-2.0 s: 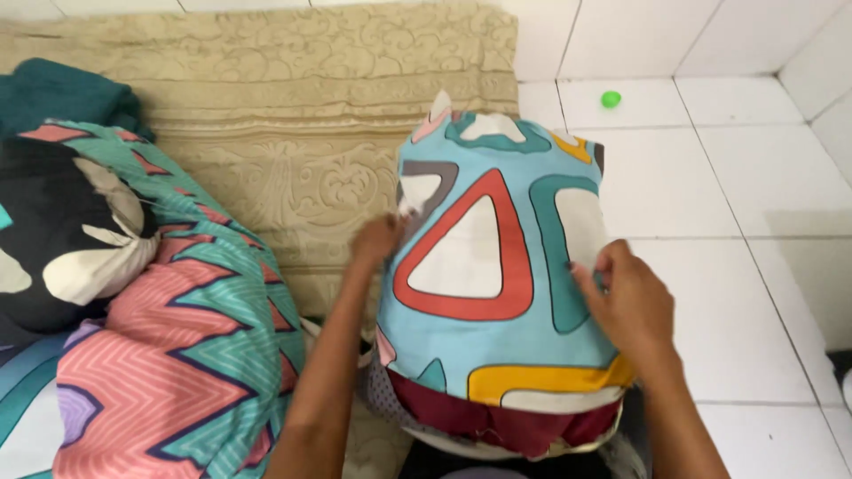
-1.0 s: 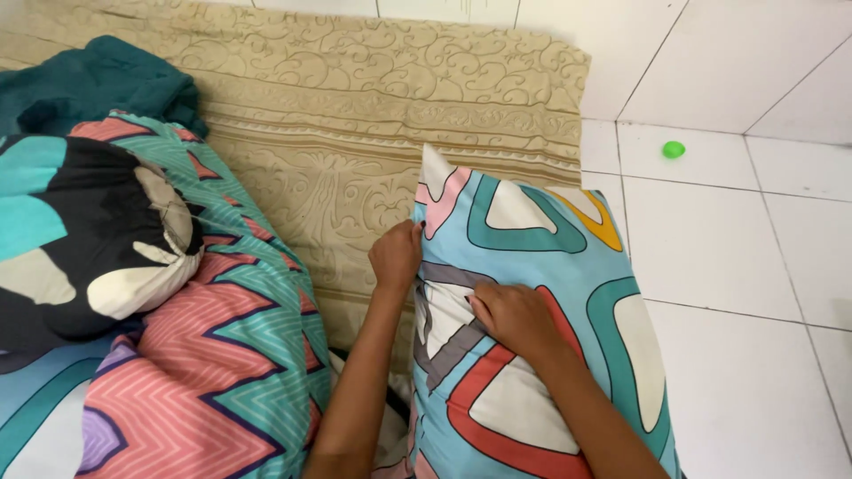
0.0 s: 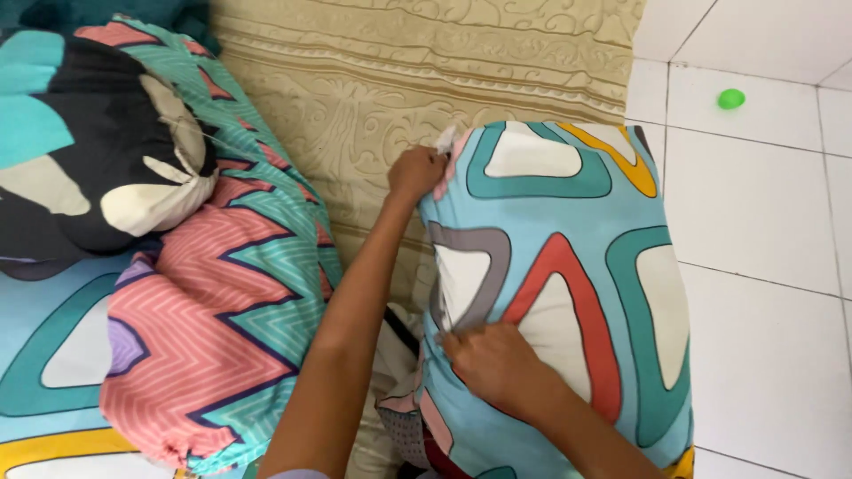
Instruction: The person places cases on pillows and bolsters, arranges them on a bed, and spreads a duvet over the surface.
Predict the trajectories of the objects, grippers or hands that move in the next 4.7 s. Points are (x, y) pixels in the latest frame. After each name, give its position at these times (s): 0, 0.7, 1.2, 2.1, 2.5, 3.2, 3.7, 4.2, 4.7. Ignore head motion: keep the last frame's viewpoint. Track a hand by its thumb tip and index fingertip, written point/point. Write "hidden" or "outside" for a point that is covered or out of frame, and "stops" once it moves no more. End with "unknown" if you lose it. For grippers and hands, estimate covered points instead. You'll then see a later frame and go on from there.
blue triangle-patterned pillow: (556, 303) (556, 310) (550, 310) (546, 312) (545, 313) (569, 205) (534, 179) (519, 190) (541, 202)
left hand: (444, 157)/(440, 166) (435, 335)/(433, 324) (413, 371)/(408, 364) (397, 467)/(409, 454) (400, 414)/(412, 401) (480, 296)/(494, 282) (401, 241)/(393, 219) (428, 338)/(435, 327) (486, 371)/(475, 341)
right hand: (463, 356)/(454, 342) (480, 240)/(507, 250) (455, 218)/(464, 215) (470, 168)/(494, 192) (615, 209)/(639, 201) (502, 327)/(497, 292) (541, 257)/(531, 237) (604, 302)/(614, 277) (625, 384)/(626, 371)

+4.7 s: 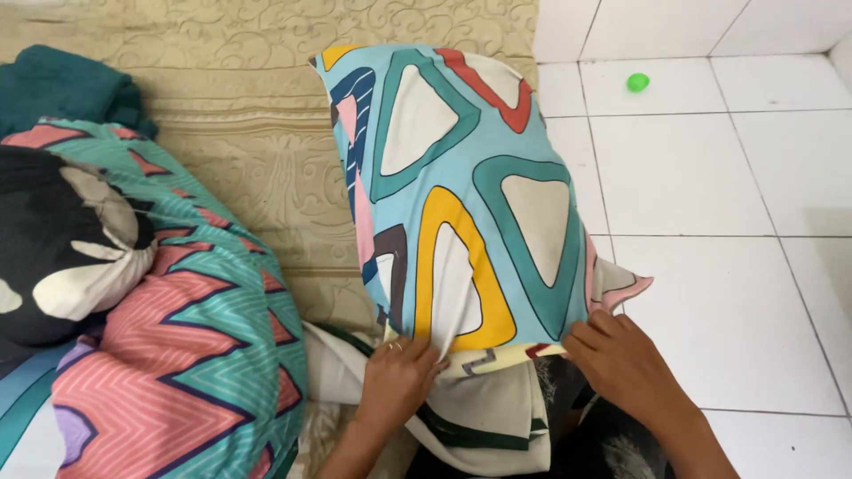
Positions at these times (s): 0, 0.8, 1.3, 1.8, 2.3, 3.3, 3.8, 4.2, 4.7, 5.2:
blue triangle-patterned pillow: (459, 206) (452, 225) (446, 249) (457, 248) (440, 238) (461, 234) (461, 239) (446, 251) (448, 262) (454, 229)
left hand: (446, 376)/(429, 349) (511, 292)/(507, 237) (502, 243)/(500, 196) (522, 300)/(526, 251) (510, 321)/(511, 283) (469, 166)/(460, 128) (368, 334)/(345, 321) (310, 351)/(306, 347) (452, 319)/(444, 277) (473, 201)/(447, 162)
right hand: (571, 356)/(569, 344) (587, 313)/(603, 271) (525, 466)/(531, 470) (597, 185)/(586, 207) (544, 148)/(534, 152) (481, 197)/(497, 158) (519, 453)/(518, 404) (590, 448)/(596, 449) (491, 328)/(498, 277) (494, 162)/(495, 103)

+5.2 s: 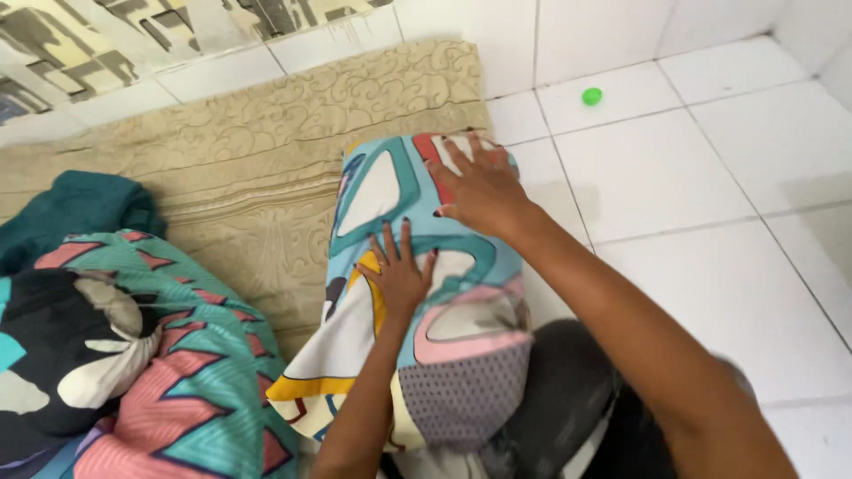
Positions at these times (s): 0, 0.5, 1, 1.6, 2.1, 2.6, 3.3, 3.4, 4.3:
blue triangle-patterned pillow: (419, 279) (414, 303) (431, 333) (546, 229) (438, 50) (358, 120) (280, 208) (286, 206) (234, 138)
left hand: (437, 250)/(407, 219) (426, 287)/(408, 261) (420, 307)/(406, 278) (403, 293)/(428, 312) (248, 77)/(250, 108) (138, 131)/(136, 136) (279, 191)/(259, 231) (295, 202)/(261, 238) (62, 95)/(29, 113)
right hand: (440, 217)/(432, 166) (448, 177)/(456, 152) (464, 189)/(483, 185) (604, 47)/(579, 81) outside outside (300, 109)/(309, 105) (315, 123)/(330, 123) (140, 2)/(155, 11)

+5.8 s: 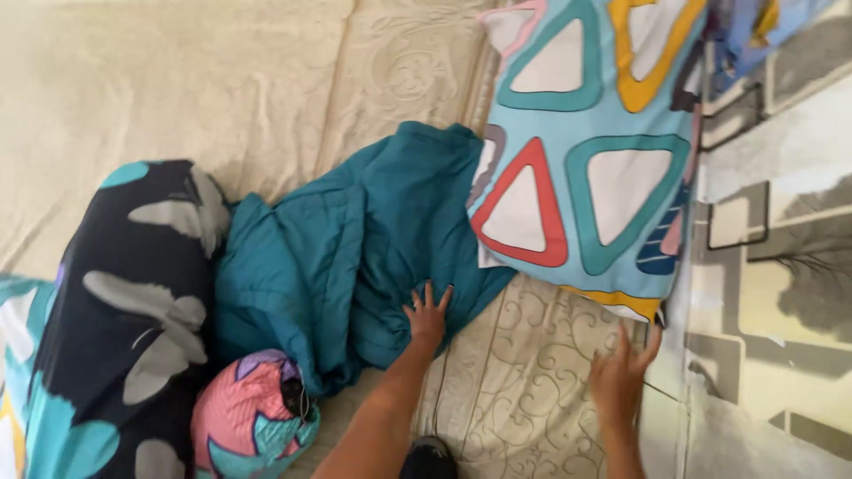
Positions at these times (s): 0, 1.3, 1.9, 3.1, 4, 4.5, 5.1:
blue triangle-patterned pillow: (19, 346) (19, 346) (74, 388) outside outside outside (135, 318)
black butterfly-print bolster: (120, 326) (129, 347) (3, 381) outside outside stops
left hand: (439, 299)/(443, 274) (116, 396)/(130, 387) (120, 395)/(133, 397) (17, 466)/(11, 474) outside outside (87, 404)/(115, 389)
right hand: (595, 356)/(619, 323) (175, 420)/(215, 366) (76, 412)/(87, 402) (63, 413)/(47, 378) (2, 429)/outside outside (75, 410)/(96, 401)

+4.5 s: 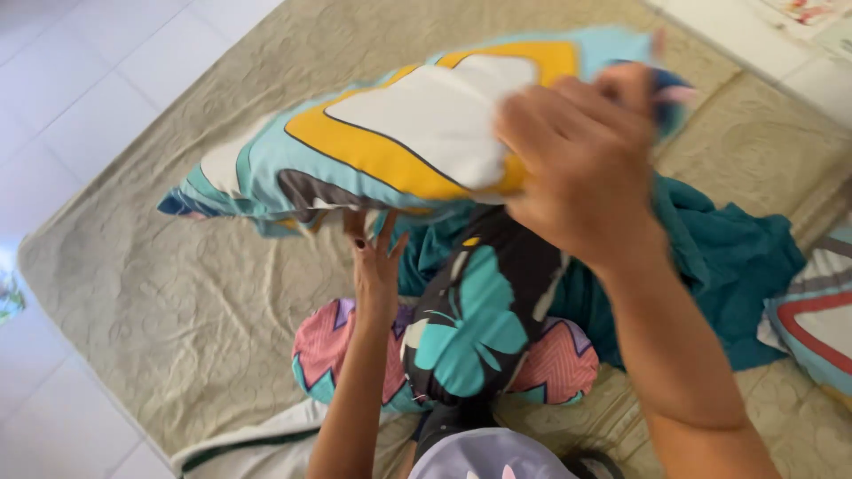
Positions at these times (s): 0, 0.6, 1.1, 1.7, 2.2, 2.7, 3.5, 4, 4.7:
blue triangle-patterned pillow: (419, 140) (548, 233) (526, 240) (649, 308) (778, 475) outside (758, 467) stops
zigzag-patterned bolster: (386, 357) (386, 357) (386, 357) (386, 357) (386, 357) (386, 357) (386, 357) (386, 357) (466, 368)
black butterfly-print bolster: (486, 306) (486, 306) (486, 306) (486, 306) (486, 306) (486, 306) (462, 245) (354, 308) (370, 365)
teal duvet: (706, 273) (706, 273) (706, 273) (706, 273) (706, 273) (706, 273) (621, 242) (501, 136) (485, 189)
left hand: (360, 249)/(354, 212) (464, 276)/(450, 271) (481, 261)/(470, 243) (542, 298)/(534, 284) (702, 443)/(693, 411) outside/(704, 452) (363, 275)/(349, 277) (313, 368)/(294, 352) (393, 365)/(397, 344)
right hand: (497, 176)/(522, 148) (548, 289)/(555, 290) (591, 256)/(623, 255) (745, 468)/(753, 457) outside outside (626, 313)/(670, 314) (325, 107)/(323, 34) (537, 380)/(588, 357)

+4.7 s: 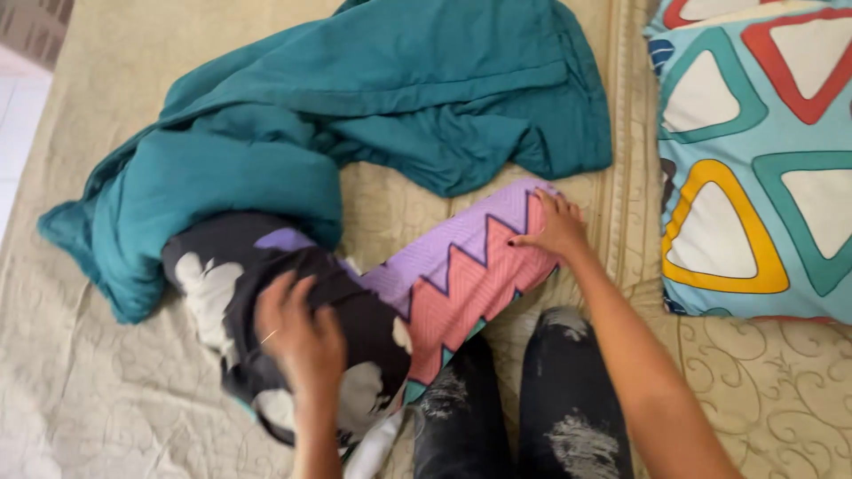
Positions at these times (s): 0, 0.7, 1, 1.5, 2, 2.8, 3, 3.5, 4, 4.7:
zigzag-patterned bolster: (446, 286) (485, 260) (483, 249) (484, 260) (483, 291) (625, 408) (672, 401) (720, 158) (630, 91) (610, 112)
black butterfly-print bolster: (286, 319) (332, 296) (332, 296) (332, 296) (332, 296) (332, 296) (332, 296) (332, 296) (332, 296) (340, 291)
teal duvet: (346, 120) (346, 120) (357, 114) (245, 109) (255, 140) stops
left hand: (326, 310)/(309, 282) (536, 162)/(526, 177) (525, 170)/(513, 181) (213, 10)/(206, 19) (485, 353)/(491, 350) (440, 375)/(459, 379) (502, 367)/(507, 382) (652, 49)/(638, 39) (593, 238)/(563, 199) (396, 339)/(361, 326)
right hand: (513, 244)/(541, 189) (536, 289)/(570, 244) (535, 288)/(568, 241) (546, 273)/(568, 228) (485, 269)/(487, 230) (754, 434)/(748, 413) (796, 427)/(799, 416) (832, 267)/(812, 270) (633, 221)/(647, 219) (425, 330)/(427, 280)

